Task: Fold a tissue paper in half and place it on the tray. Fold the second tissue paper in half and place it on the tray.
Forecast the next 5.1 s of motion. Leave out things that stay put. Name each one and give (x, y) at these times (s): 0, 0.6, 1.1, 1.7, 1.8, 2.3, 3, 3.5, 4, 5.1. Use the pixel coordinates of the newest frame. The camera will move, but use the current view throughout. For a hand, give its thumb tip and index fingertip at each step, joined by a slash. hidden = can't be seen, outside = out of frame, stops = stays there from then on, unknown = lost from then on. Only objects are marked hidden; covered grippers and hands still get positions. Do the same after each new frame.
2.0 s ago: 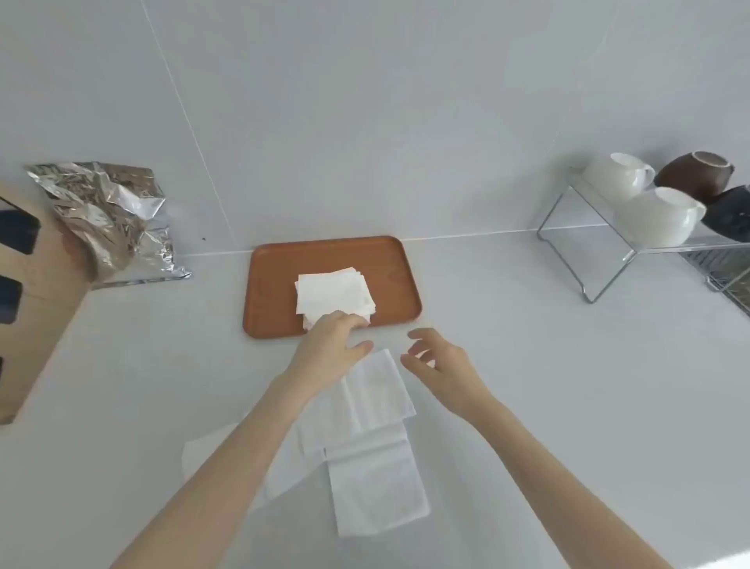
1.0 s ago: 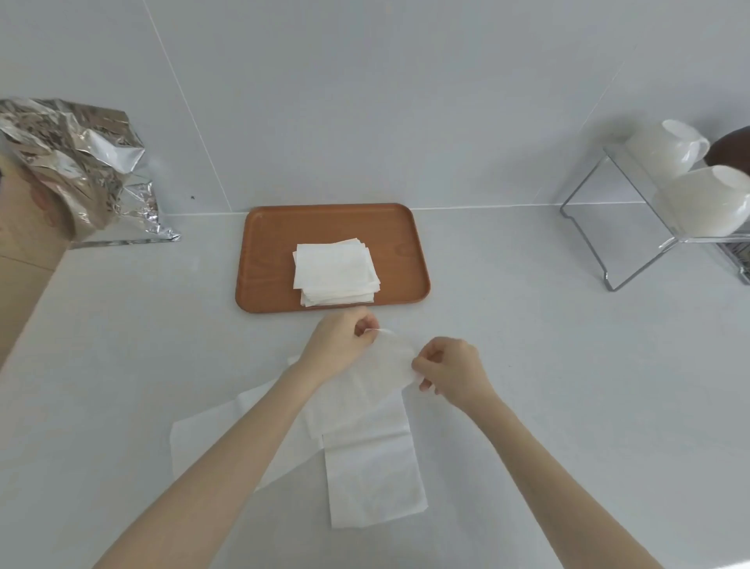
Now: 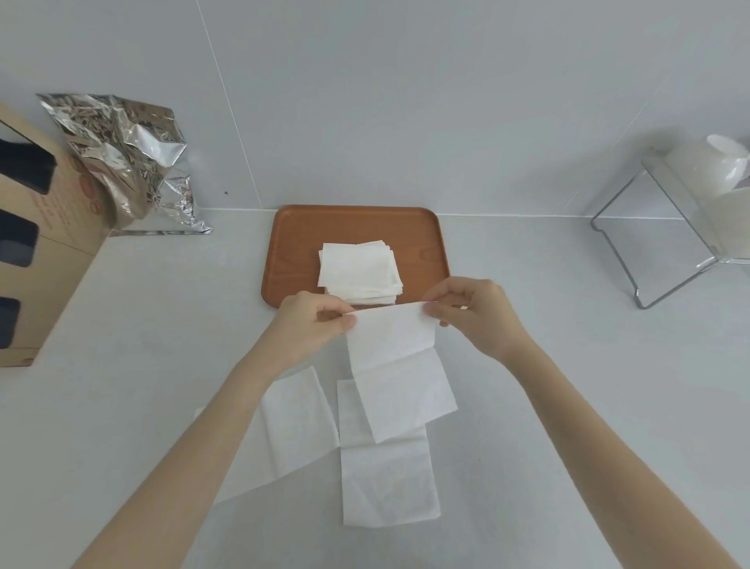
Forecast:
white tissue paper: (398, 370) (395, 381) (397, 381) (395, 382) (390, 373) (361, 268) stops
white tissue paper: (388, 469) (388, 469) (388, 469) (388, 469) (388, 469) (388, 469) (388, 469) (386, 441) (384, 404) (385, 369)
left hand: (355, 321)/(363, 324) (366, 377)/(370, 377) (360, 352)/(362, 346) (356, 353)/(357, 354) (355, 347)/(357, 348) (325, 242)/(327, 237) (328, 260)/(334, 255) (343, 372)/(341, 364) (340, 345)/(342, 346) (356, 331)/(359, 328)
right hand: (428, 309)/(426, 308) (437, 377)/(432, 379) (433, 347)/(426, 345) (420, 349)/(419, 350) (420, 346)/(417, 349) (392, 248)/(393, 240) (401, 253)/(396, 252) (405, 363)/(402, 356) (412, 340)/(408, 344) (415, 327)/(419, 326)

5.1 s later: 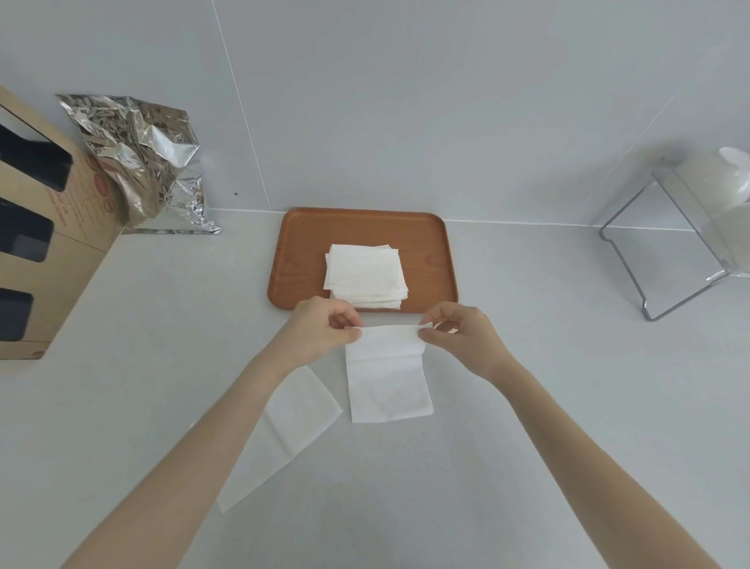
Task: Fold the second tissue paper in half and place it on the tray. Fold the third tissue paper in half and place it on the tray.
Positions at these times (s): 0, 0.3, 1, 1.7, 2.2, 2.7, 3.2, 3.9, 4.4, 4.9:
white tissue paper: (388, 373) (391, 374) (390, 379) (386, 349) (368, 263) (365, 270) stops
white tissue paper: (279, 434) (279, 434) (279, 434) (279, 434) (279, 434) (279, 434) (279, 434) (302, 418) (369, 358) (369, 400)
left hand: (360, 335)/(363, 331) (359, 374)/(364, 373) (367, 353)/(371, 352) (361, 327)/(362, 328) (331, 237)/(336, 233) (330, 253)/(334, 242) (295, 354)/(303, 343) (306, 344)/(308, 344) (345, 323)/(350, 313) (340, 329)/(345, 324)
right hand: (419, 332)/(423, 331) (428, 363)/(427, 364) (428, 356)/(419, 356) (423, 330)/(419, 332) (400, 240)/(402, 233) (398, 248)/(400, 240) (346, 388)/(346, 390) (368, 368)/(366, 367) (412, 330)/(417, 326) (418, 331)/(415, 332)

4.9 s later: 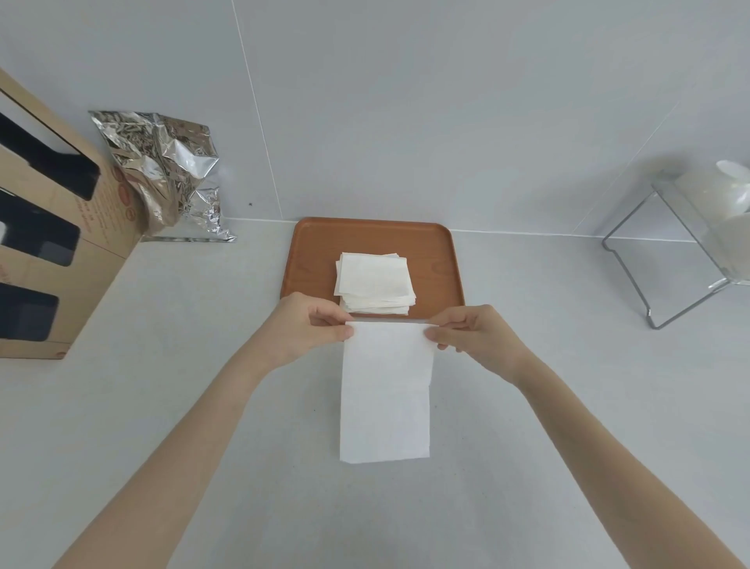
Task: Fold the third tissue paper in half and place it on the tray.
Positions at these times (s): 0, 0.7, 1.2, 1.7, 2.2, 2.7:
white tissue paper: (386, 391) (382, 401) (383, 402) (388, 388) (384, 272) (372, 265)
left hand: (352, 331)/(357, 326) (350, 406)/(355, 407) (353, 366)/(353, 360) (353, 361)/(354, 363) (344, 259)/(349, 258) (337, 261)/(349, 253)
right hand: (427, 333)/(425, 334) (419, 411)/(411, 407) (419, 368)/(414, 369) (419, 362)/(416, 363) (416, 256)/(410, 255) (407, 262)/(393, 261)

